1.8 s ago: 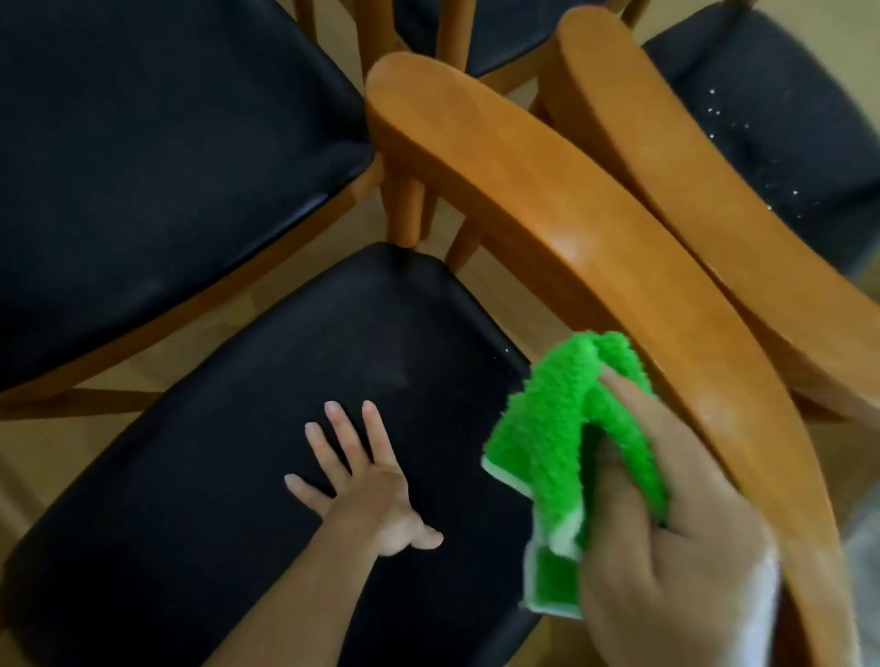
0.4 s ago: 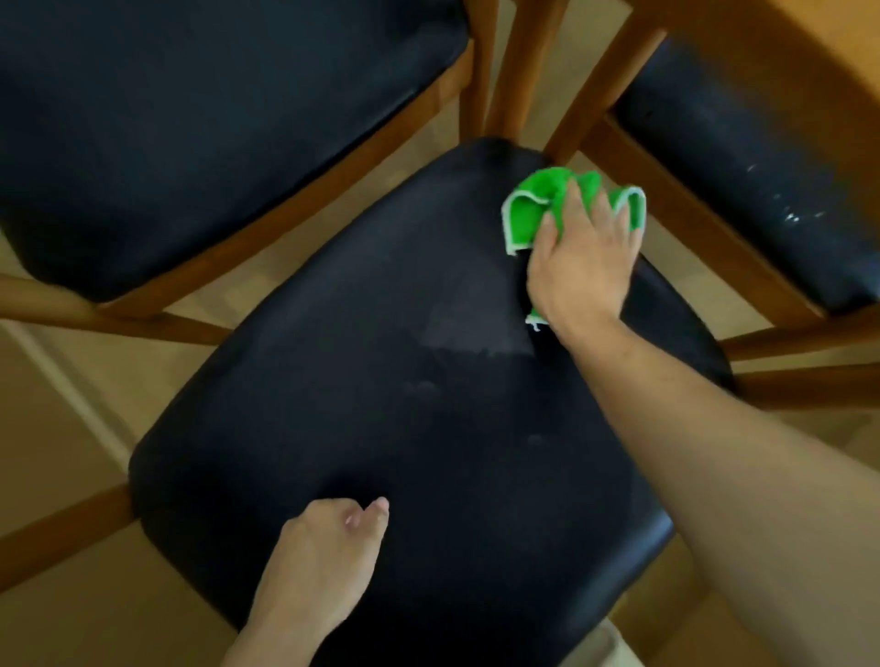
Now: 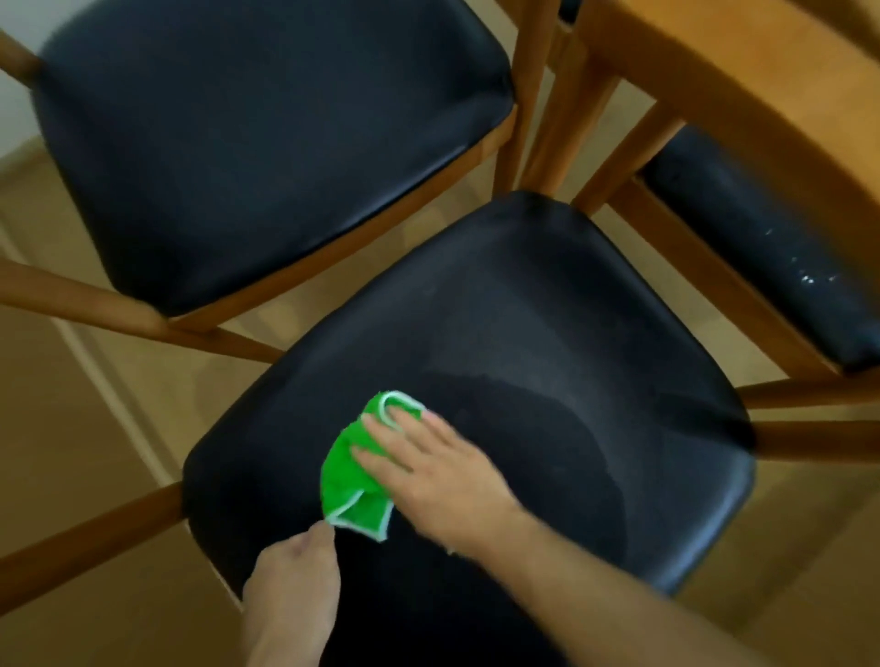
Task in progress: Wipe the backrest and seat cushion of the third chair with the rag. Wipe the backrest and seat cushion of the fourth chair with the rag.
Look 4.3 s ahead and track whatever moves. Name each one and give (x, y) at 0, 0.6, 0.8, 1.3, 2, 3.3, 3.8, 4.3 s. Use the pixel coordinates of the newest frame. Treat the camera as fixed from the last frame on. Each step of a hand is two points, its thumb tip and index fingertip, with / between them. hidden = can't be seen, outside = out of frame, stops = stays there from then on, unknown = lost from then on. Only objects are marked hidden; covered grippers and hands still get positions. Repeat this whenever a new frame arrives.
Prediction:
green rag with white trim: (369, 465) (306, 390) (315, 574) (647, 346) (555, 457) outside outside outside
left hand: (322, 517)/(341, 555) (377, 602)/(358, 630) (333, 614)/(330, 606) (413, 640)/outside (564, 546)/(556, 545) unknown
right hand: (405, 488)/(369, 449) (315, 423)/(302, 352) (327, 662)/(287, 616) (649, 350)/(665, 315) (571, 429)/(553, 453) outside outside outside

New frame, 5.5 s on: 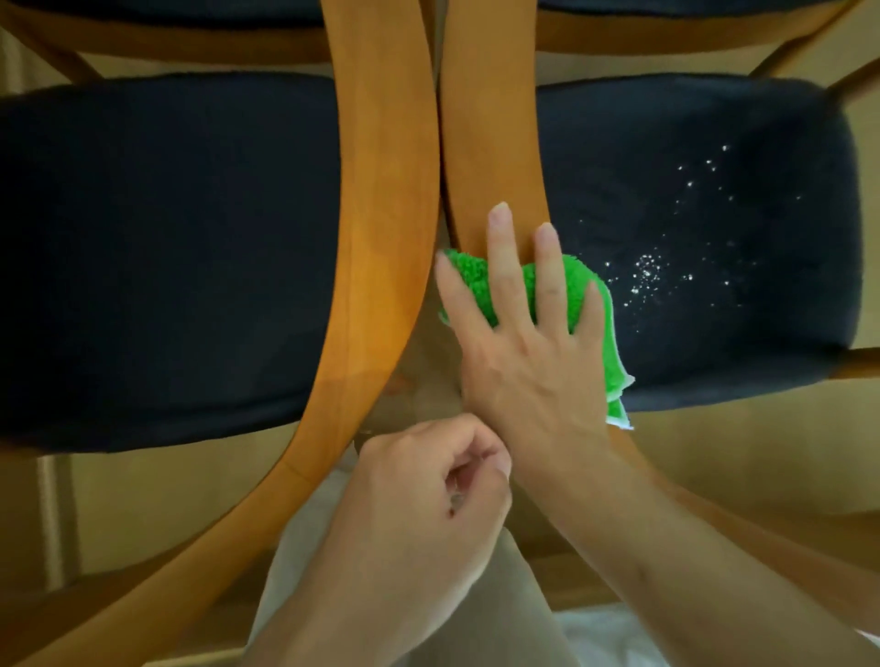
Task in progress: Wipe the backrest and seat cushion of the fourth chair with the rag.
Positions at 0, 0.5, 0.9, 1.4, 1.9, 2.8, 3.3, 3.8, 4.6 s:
green rag with white trim: (539, 309) (515, 298) (503, 208) (618, 421) (696, 492) (654, 460) outside (752, 534) (837, 550)
left hand: (515, 451)/(516, 482) (515, 394)/(527, 418) (493, 236)/(518, 221) (607, 256)/(602, 228) (607, 248)/(579, 181) (588, 265)/(568, 225) (578, 279)/(569, 234) (578, 270)/(558, 237) (491, 281)/(489, 245)
right hand: (473, 332)/(457, 258) (494, 305)/(527, 216) (502, 194)/(554, 109) (571, 374)/(619, 325) (635, 434)/(648, 403) (621, 416)/(608, 405) (847, 510)/(842, 482) (736, 504)/(697, 472) (833, 535)/(764, 485)

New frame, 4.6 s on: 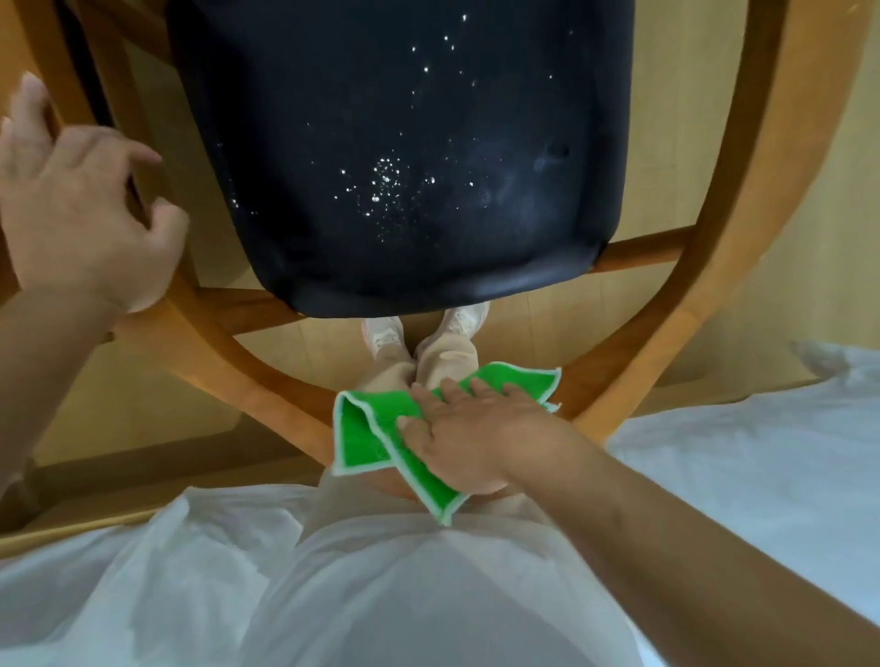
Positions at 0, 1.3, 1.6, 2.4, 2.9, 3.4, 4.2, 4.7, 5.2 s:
green rag with white trim: (433, 426) (668, 287) (636, 335) (768, 113) outside outside outside (455, 201) (384, 81)
left hand: (163, 207)/(154, 167) (602, 404)/(568, 416) (606, 393)/(576, 408) (636, 374)/(576, 389) (680, 397)/(557, 406) (571, 293)/(547, 303) (319, 223)/(291, 243) (284, 232)/(242, 257) (325, 261)/(255, 273)
right hand: (404, 417)/(416, 378) (637, 297)/(645, 256) (610, 357)/(591, 353) (717, 153)/(812, 46) (733, 18)/outside outside outside (438, 238)/(408, 177) (352, 108)/(352, 28)

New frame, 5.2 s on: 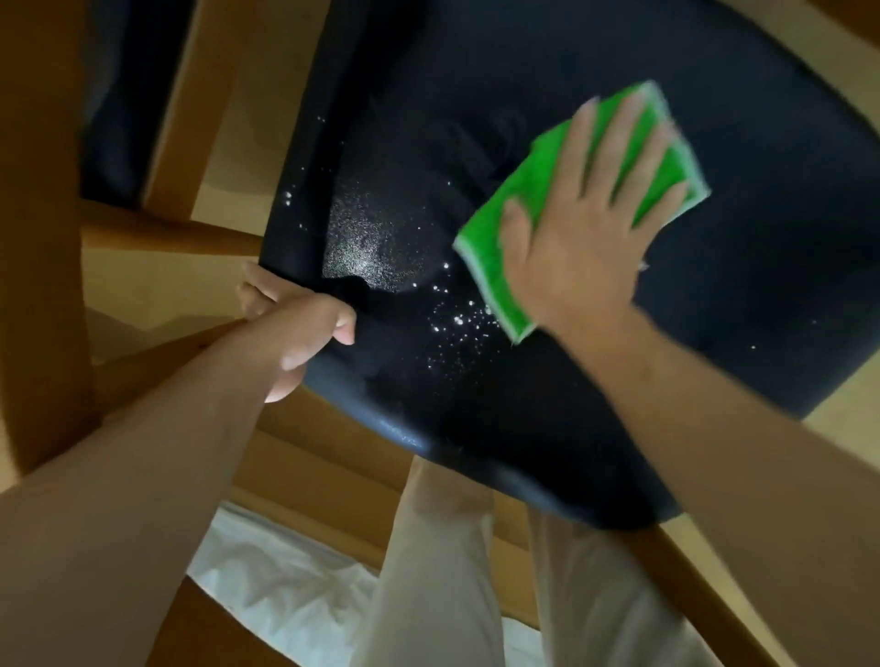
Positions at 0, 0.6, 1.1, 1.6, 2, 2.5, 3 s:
green rag with white trim: (577, 204) (589, 176) (436, 383) (517, 44) (401, 371) outside (291, 255)
left hand: (348, 327)/(258, 268) (349, 332)/(249, 271) (348, 328)/(256, 273) (353, 330)/(247, 275) (311, 283)/(296, 285) (302, 291)/(292, 285) (245, 290)/(170, 259)
right hand: (515, 202)/(593, 113) (538, 177)/(575, 77) (404, 406)/(397, 328) outside (370, 401)/(358, 321) outside (267, 303)/(243, 252)

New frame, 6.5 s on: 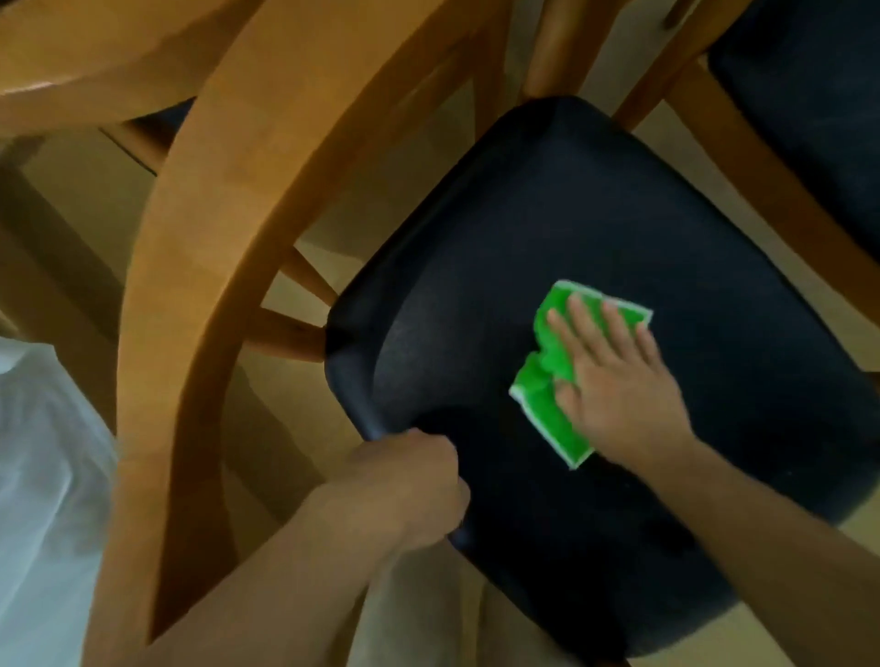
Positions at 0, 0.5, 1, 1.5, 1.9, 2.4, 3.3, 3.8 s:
green rag with white trim: hidden (550, 450) (826, 401) (603, 509) (826, 442) (653, 533) (691, 266) (709, 256)

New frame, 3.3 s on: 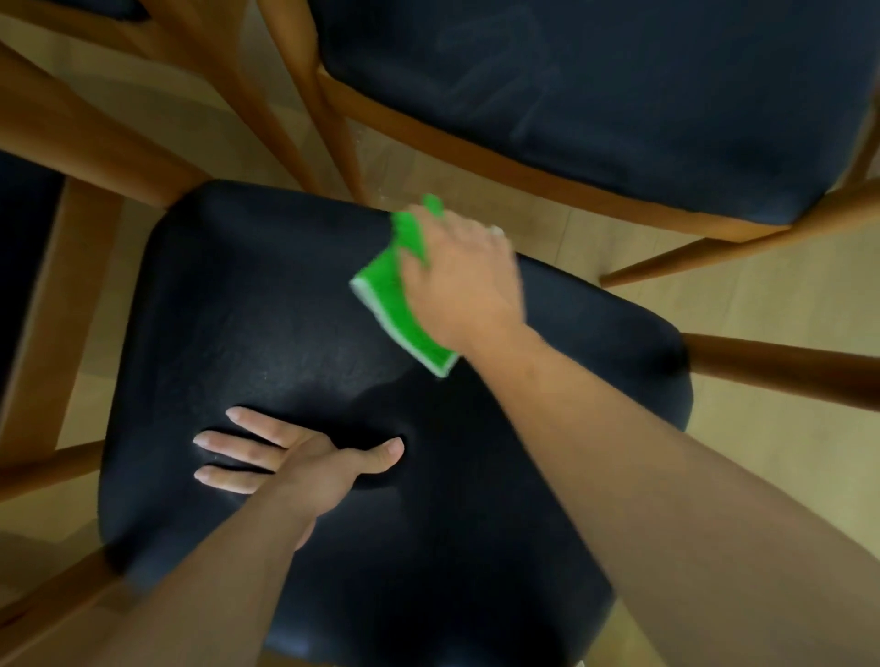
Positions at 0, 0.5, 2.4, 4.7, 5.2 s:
green rag with white trim: (419, 286) (440, 259) hidden (150, 507) hidden
left hand: (410, 442)/(296, 428) (410, 435)/(230, 416) unknown
right hand: (402, 245)/(408, 208) (426, 205)/(450, 218) unknown

